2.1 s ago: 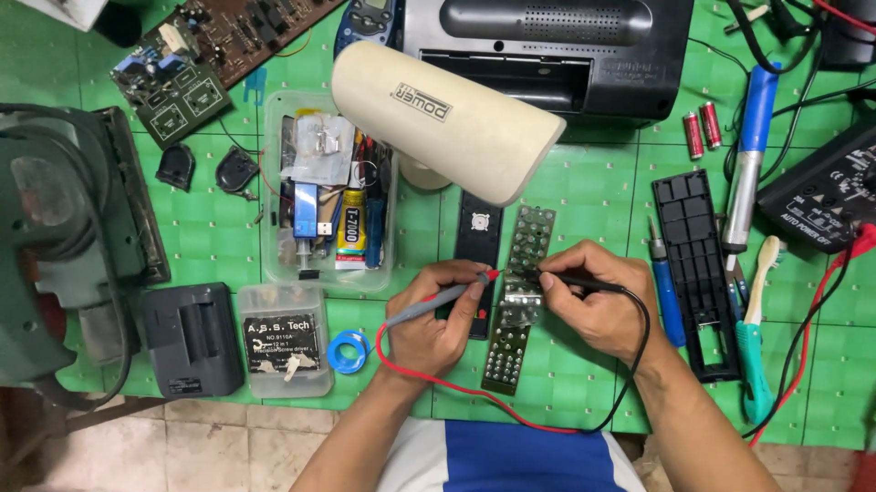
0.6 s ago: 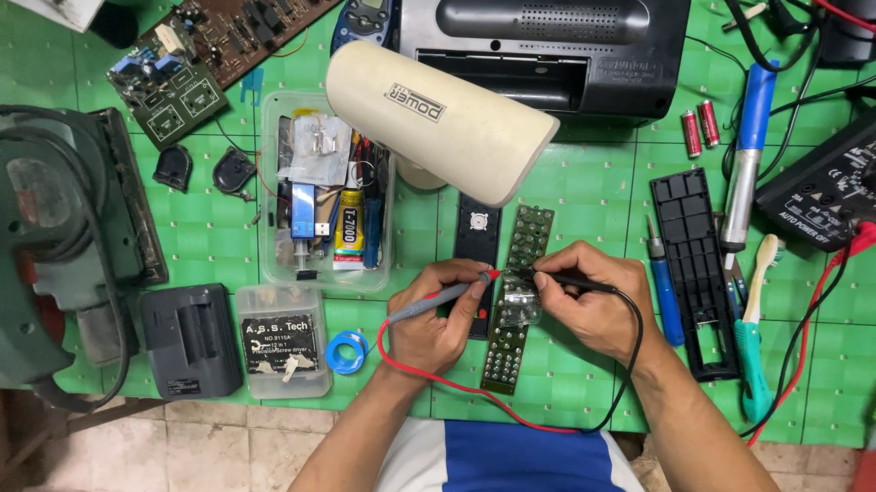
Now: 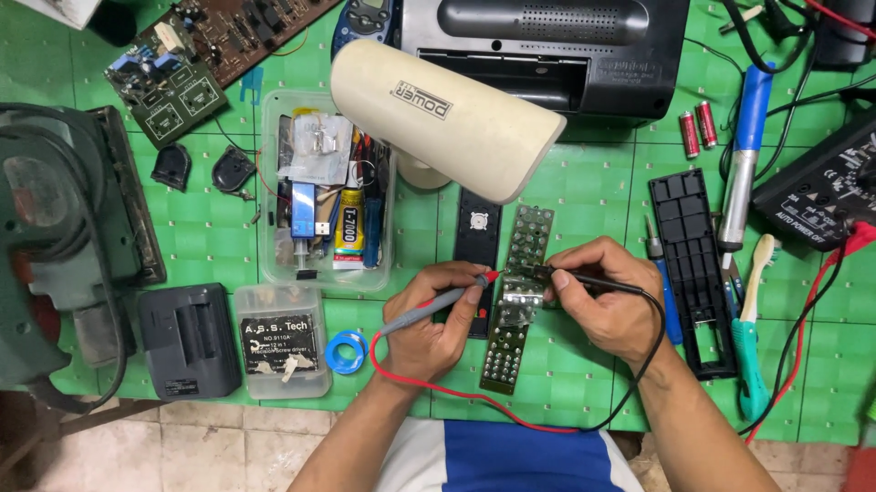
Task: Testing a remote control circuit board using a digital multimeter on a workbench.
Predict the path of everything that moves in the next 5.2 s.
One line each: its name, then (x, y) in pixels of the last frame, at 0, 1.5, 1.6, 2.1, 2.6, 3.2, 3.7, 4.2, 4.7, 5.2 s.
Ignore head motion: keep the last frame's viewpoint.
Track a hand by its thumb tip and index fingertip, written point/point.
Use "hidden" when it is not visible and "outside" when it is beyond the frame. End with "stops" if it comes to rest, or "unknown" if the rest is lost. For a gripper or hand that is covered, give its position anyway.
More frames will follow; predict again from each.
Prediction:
gray multimeter probe with red tip and lead: (437, 302) (413, 366) (414, 376) (426, 362) (418, 336) (429, 306) (437, 294) hidden hidden hidden
black multimeter probe with black lead: (589, 280) (621, 266) (634, 263) (622, 243) (634, 261) stops
left hand: (480, 282)/(476, 283) (448, 325)/(459, 310) (442, 338)/(451, 317) (420, 332)/(438, 306) (400, 317)/(444, 305) (435, 331)/(447, 305) (466, 330)/(474, 317) (478, 233)/(552, 237) (497, 221)/(566, 229) (497, 226)/(563, 229)
right hand: (555, 272)/(557, 268) (596, 263)/(606, 250) (616, 253)/(616, 246) (663, 280)/(602, 222) (678, 294)/(637, 253) (524, 355)/(544, 361) (527, 339)/(538, 362) (537, 341)/(544, 355) (575, 331)/(565, 306) (547, 339)/(540, 336)

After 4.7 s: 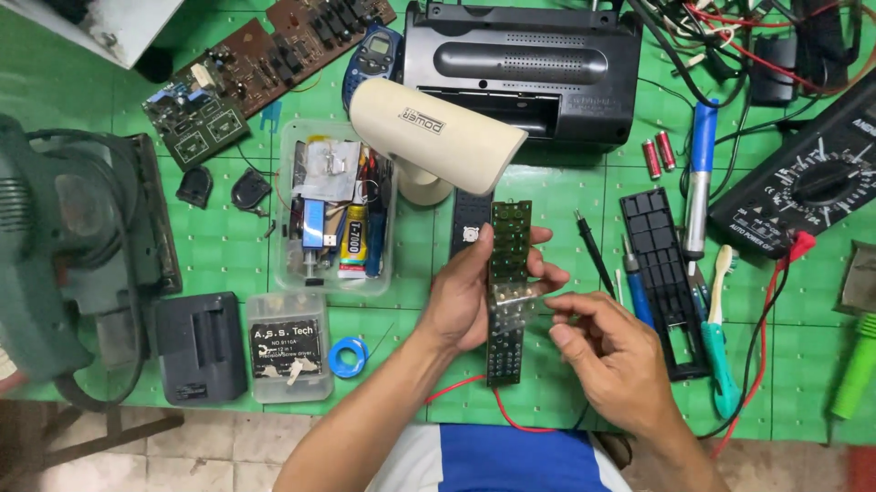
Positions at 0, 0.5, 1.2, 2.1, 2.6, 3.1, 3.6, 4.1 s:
right hand: (558, 326)/(549, 306) (534, 334)/(528, 333) (522, 341)/(526, 353) (522, 349)/(525, 364) (521, 352)/(524, 366) (521, 356)/(524, 370) stops

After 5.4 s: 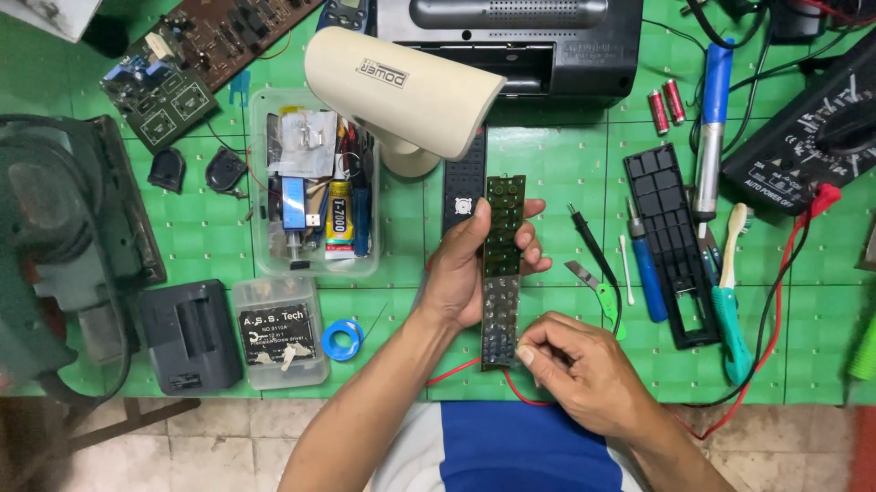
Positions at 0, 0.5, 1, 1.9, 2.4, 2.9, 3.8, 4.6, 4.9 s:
green remote control circuit board: (501, 273) (502, 273) (515, 285) (513, 287) (514, 288) (516, 288) (530, 294) stops
gray multimeter probe with red tip and lead: hidden (419, 291) (419, 291) (419, 291) (419, 291) (419, 291) (419, 291) (440, 281) (435, 274)
black multimeter probe with black lead: (589, 239) (589, 239) (589, 239) (589, 239) (589, 239) (589, 239) (589, 239) (621, 245) (614, 239)
left hand: (484, 205)/(541, 206) (486, 201)/(543, 204) (516, 213)/(546, 216) (510, 234)/(486, 180) (491, 307)/(484, 274) (495, 350)/(494, 342) (507, 362)/(507, 341) (435, 302)/(427, 295) (421, 297)/(414, 298)
right hand: (522, 347)/(526, 362) (525, 349)/(527, 363) (544, 351)/(547, 367) (541, 352)/(542, 365) (543, 353)/(544, 350) (545, 353)/(544, 346) (549, 356)/(544, 346) (624, 275)/(632, 258) (613, 257)/(617, 251)

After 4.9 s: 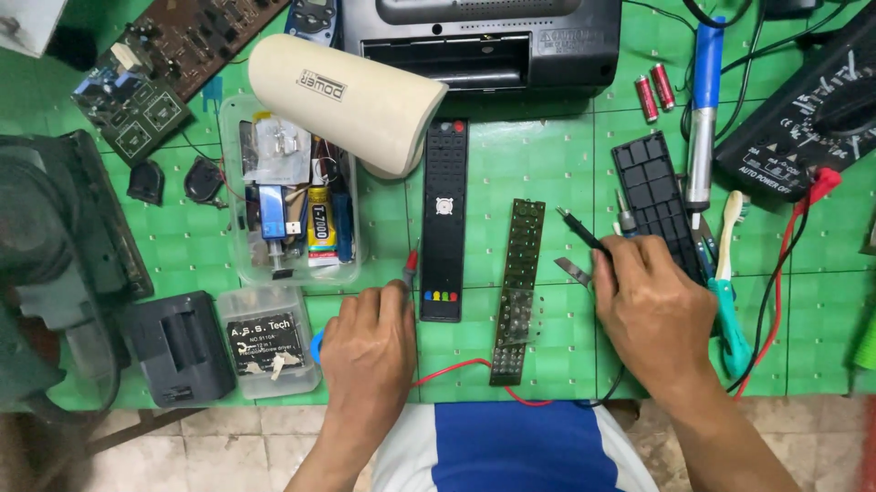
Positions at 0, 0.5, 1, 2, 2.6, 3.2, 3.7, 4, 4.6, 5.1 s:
gray multimeter probe with red tip and lead: (408, 280) (411, 330) (397, 365) (419, 318) (437, 305) (441, 304) (437, 308) (432, 306) (428, 297) (430, 296)
black multimeter probe with black lead: (590, 238) (620, 271) (628, 326) (640, 301) (593, 287) (580, 292) (574, 293) (582, 289) (576, 270) (575, 271)
left hand: (404, 300)/(397, 301) (401, 355)/(425, 338) (410, 390)/(411, 372) (419, 327)/(442, 294) (448, 303)/(466, 287) (458, 302)/(472, 287) (451, 303)/(465, 288) (439, 304)/(457, 289) (435, 294)/(453, 282) (442, 291)/(458, 284)
right hand: (600, 251)/(604, 245) (634, 301)/(619, 286) (640, 354)/(618, 344) (629, 305)/(622, 278) (567, 281)/(570, 282) (553, 291)/(558, 289) (547, 294)/(552, 285) (563, 288)/(567, 284) (543, 266)/(546, 272) (534, 264)/(540, 272)

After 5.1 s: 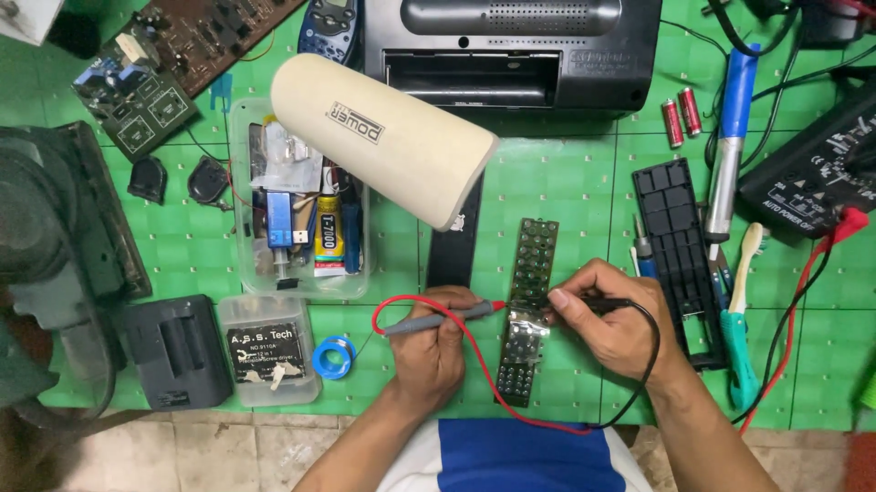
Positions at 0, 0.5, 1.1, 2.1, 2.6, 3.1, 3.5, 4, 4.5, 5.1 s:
left hand: (454, 315)/(469, 306) (456, 315)/(470, 307) (456, 319)/(470, 304) (457, 319)/(470, 304) (456, 320)/(468, 305) (458, 322)/(472, 304) (464, 321)/(476, 308) (466, 320)/(478, 305) (466, 323)/(480, 305) (467, 327)/(481, 306)
right hand: (548, 290)/(553, 298) (545, 292)/(551, 300) (552, 297)/(555, 302) (550, 296)/(553, 304) (559, 295)/(561, 303) (569, 304)/(568, 305) stops

